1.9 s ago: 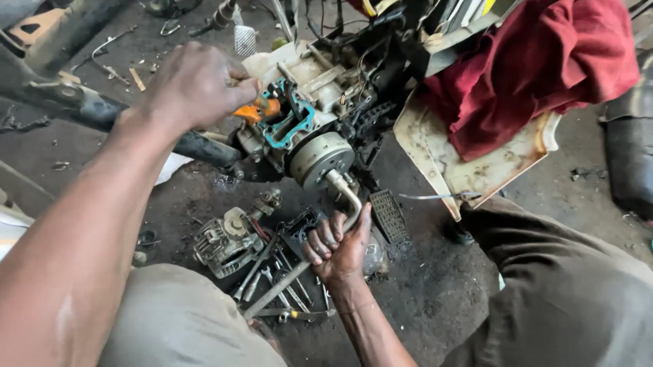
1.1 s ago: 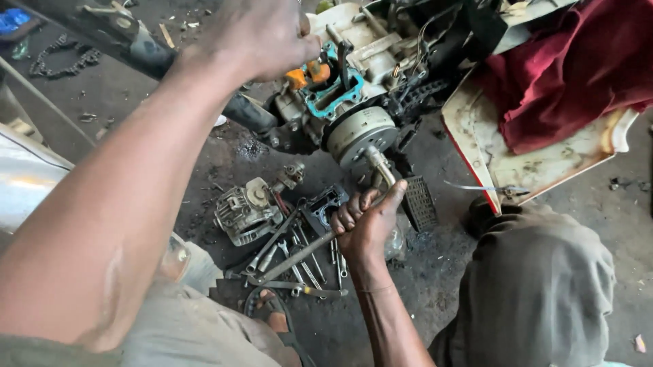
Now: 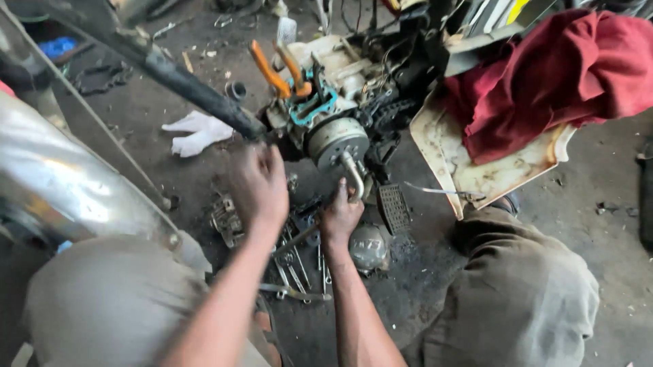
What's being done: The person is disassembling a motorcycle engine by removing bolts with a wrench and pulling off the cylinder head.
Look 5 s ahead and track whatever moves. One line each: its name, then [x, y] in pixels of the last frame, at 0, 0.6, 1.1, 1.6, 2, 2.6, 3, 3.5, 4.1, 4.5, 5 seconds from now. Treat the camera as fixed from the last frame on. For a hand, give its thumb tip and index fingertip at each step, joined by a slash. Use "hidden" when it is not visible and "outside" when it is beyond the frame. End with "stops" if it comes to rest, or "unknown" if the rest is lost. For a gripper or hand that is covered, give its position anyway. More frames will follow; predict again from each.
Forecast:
L-shaped socket wrench: [322, 223] [332, 212] [336, 222] [342, 216] [327, 230] [314, 215] [323, 204] [316, 193] [327, 182] [322, 185] [312, 189]
left hand: [271, 147]/[271, 165] [298, 217]/[299, 227] [329, 227]/[324, 226] [318, 213]/[328, 225] [287, 215]/[299, 243] [296, 206]/[266, 224] [283, 201]/[294, 215] [279, 180]/[276, 205] [319, 170]/[295, 193] [288, 171]/[281, 202] [291, 178]/[286, 196]
right hand: [347, 182]/[337, 201] [356, 173]/[345, 199] [343, 178]/[346, 198] [352, 169]/[351, 194] [361, 184]/[350, 214] [361, 175]/[356, 197] [367, 172]/[369, 194] [357, 171]/[358, 185] [355, 166]/[359, 179] [354, 158]/[354, 188] [328, 166]/[347, 192]

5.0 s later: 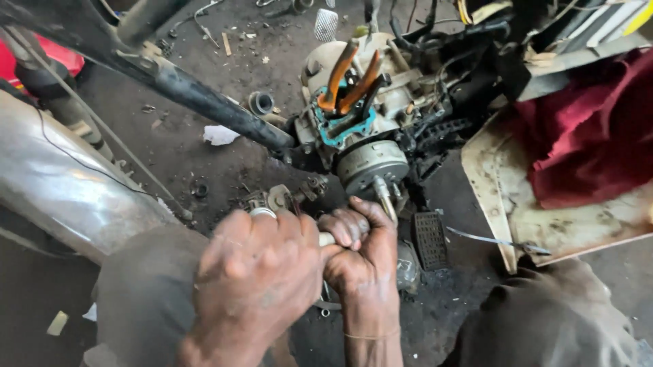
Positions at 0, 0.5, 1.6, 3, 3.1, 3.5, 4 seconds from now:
L-shaped socket wrench: [326, 239] [330, 238] [339, 239] [382, 231] [375, 246] [312, 269] [392, 290]
left hand: [300, 236]/[292, 257] [340, 248]/[290, 251] [259, 213]/[281, 198] [374, 204]/[381, 212] [375, 203]/[381, 213] [301, 184]/[301, 181] [319, 193]/[322, 196]
right hand: [351, 203]/[370, 234] [357, 199]/[372, 229] [310, 191]/[304, 194] [403, 230]/[391, 254] [388, 235]/[375, 249] [332, 319]/[335, 327] outside

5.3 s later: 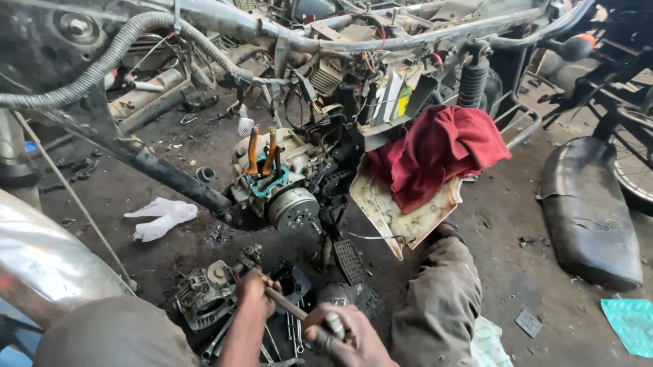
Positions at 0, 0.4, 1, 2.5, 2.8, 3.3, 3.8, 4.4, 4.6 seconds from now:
L-shaped socket wrench: [293, 309] [291, 298] [341, 291] [339, 286] [348, 297] [350, 301] [359, 291] [347, 295] [348, 295]
left hand: [259, 271]/[258, 275] [241, 225]/[257, 235] [313, 233]/[328, 236] [309, 235]/[310, 237] [306, 236]/[317, 235] [316, 232]/[316, 237] [323, 236]/[316, 242] stops

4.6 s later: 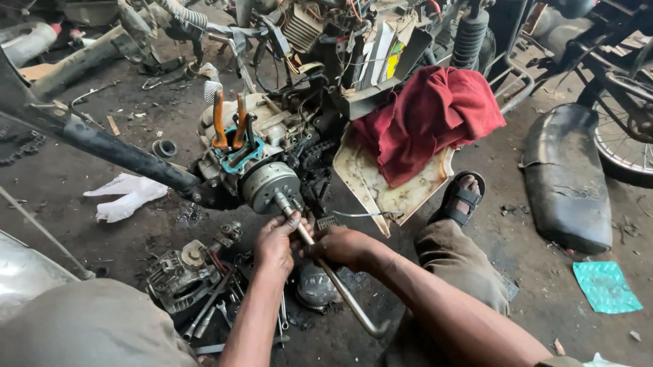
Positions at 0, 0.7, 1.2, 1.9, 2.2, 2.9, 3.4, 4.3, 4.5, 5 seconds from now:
L-shaped socket wrench: [329, 273] [333, 273] [327, 278] [325, 271] [325, 273] [337, 261] [300, 292] [278, 293] [270, 300] [272, 314]
left hand: [302, 211]/[297, 215] [293, 212]/[298, 207] [293, 215]/[295, 215] [287, 218]/[295, 208] [303, 209]/[297, 209] [305, 204]/[307, 208] [291, 226]/[293, 222] [281, 280]/[282, 274] [278, 281]/[279, 271] [277, 284]/[279, 278]
right hand: [304, 253]/[305, 253] [298, 248]/[305, 251] [298, 245]/[307, 254] [299, 234]/[308, 256] [301, 251]/[309, 246] [320, 240]/[319, 240] [297, 247]/[295, 246] [279, 254]/[282, 258] [278, 256]/[284, 261] [275, 256]/[273, 256]

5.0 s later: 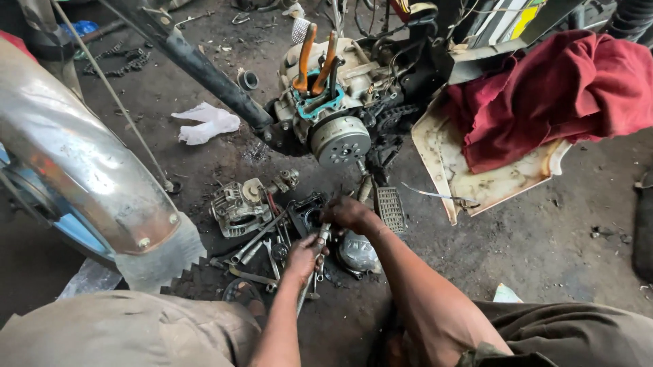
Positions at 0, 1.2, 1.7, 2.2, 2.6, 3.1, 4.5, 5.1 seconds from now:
L-shaped socket wrench: [310, 270] [311, 272] [307, 269] [283, 269] [296, 270] [328, 252] [349, 165] [361, 160]
small steel spanner: [321, 265] [321, 265] [321, 265] [321, 265] [321, 265] [321, 265] [321, 249] [328, 221]
left hand: [320, 243]/[323, 238] [330, 238]/[333, 237] [323, 220]/[320, 236] [280, 236]/[292, 235] [272, 227]/[282, 230] [260, 269]/[259, 264] [324, 274]/[317, 270] [302, 228]/[299, 236]
right hand: [325, 216]/[322, 216] [330, 215]/[328, 219] [310, 207]/[319, 211] [323, 247]/[325, 250] [295, 255]/[295, 262] [319, 267]/[324, 269] [338, 165]/[337, 180] [349, 155]/[345, 169]

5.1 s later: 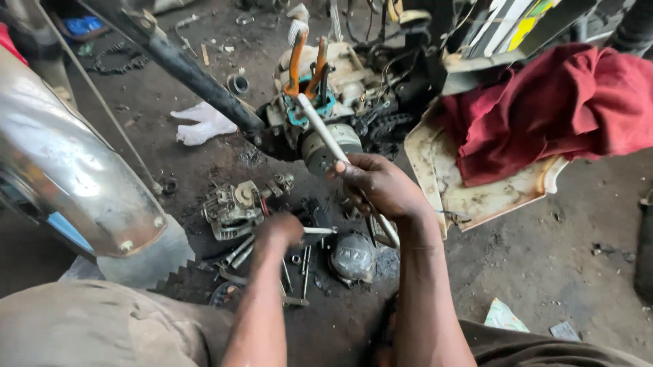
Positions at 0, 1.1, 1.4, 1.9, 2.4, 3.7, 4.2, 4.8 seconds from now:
L-shaped socket wrench: [349, 168] [393, 158] [391, 161] [362, 176] [292, 326] [351, 190] [339, 201] [350, 188]
orange-handled pliers: [306, 69] [312, 66] [315, 60] [318, 59] [320, 63] [319, 61] [323, 61] [322, 68]
small steel spanner: [311, 230] [324, 108] [325, 102] [326, 109] [329, 115] [324, 95] [330, 94] [331, 98]
left hand: [293, 232]/[291, 240] [308, 69]/[304, 79] [298, 29]/[298, 50] [316, 32]/[313, 58] [313, 49]/[315, 58] [306, 48]/[309, 38] [317, 39]/[316, 50] [318, 46]/[316, 56]
right hand: [336, 163]/[332, 178] [387, 139]/[373, 151] [385, 143]/[371, 155] [354, 163]/[344, 194] [297, 320]/[284, 318] [336, 199]/[340, 204] [336, 211]/[309, 220] [349, 202]/[318, 204]

